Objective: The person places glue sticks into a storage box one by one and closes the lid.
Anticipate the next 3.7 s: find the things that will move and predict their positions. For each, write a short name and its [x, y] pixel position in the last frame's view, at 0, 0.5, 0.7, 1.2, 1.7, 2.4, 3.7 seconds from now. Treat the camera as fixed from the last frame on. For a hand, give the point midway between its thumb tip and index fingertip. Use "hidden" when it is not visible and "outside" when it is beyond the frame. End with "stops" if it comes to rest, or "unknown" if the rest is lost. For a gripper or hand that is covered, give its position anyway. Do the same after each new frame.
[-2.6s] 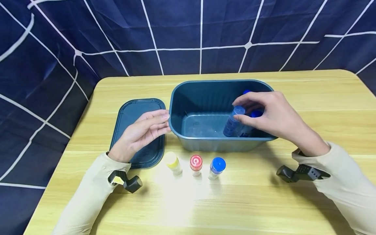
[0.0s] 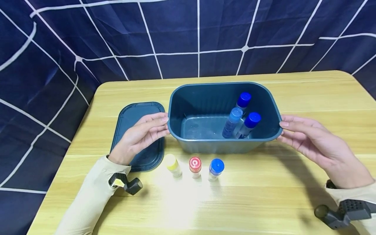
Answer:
yellow-capped glue stick: [173, 166] [173, 166] [173, 166] [173, 166] [173, 166] [173, 165] [159, 145]
left hand: [173, 118] [168, 119] [161, 125] [171, 160] [175, 164] [177, 165] [160, 140]

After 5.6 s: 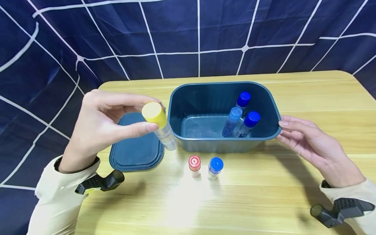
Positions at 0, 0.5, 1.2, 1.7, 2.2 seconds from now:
yellow-capped glue stick: [161, 126] [166, 121] [173, 108] [181, 105] [187, 105]
left hand: [160, 117] [165, 109] [175, 97] [184, 94] [190, 95]

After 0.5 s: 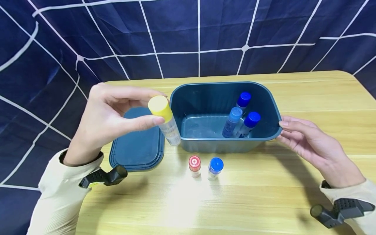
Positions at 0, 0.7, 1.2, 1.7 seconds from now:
yellow-capped glue stick: [166, 121] [174, 108] [181, 105] [187, 105]
left hand: [165, 109] [176, 97] [184, 94] [190, 95]

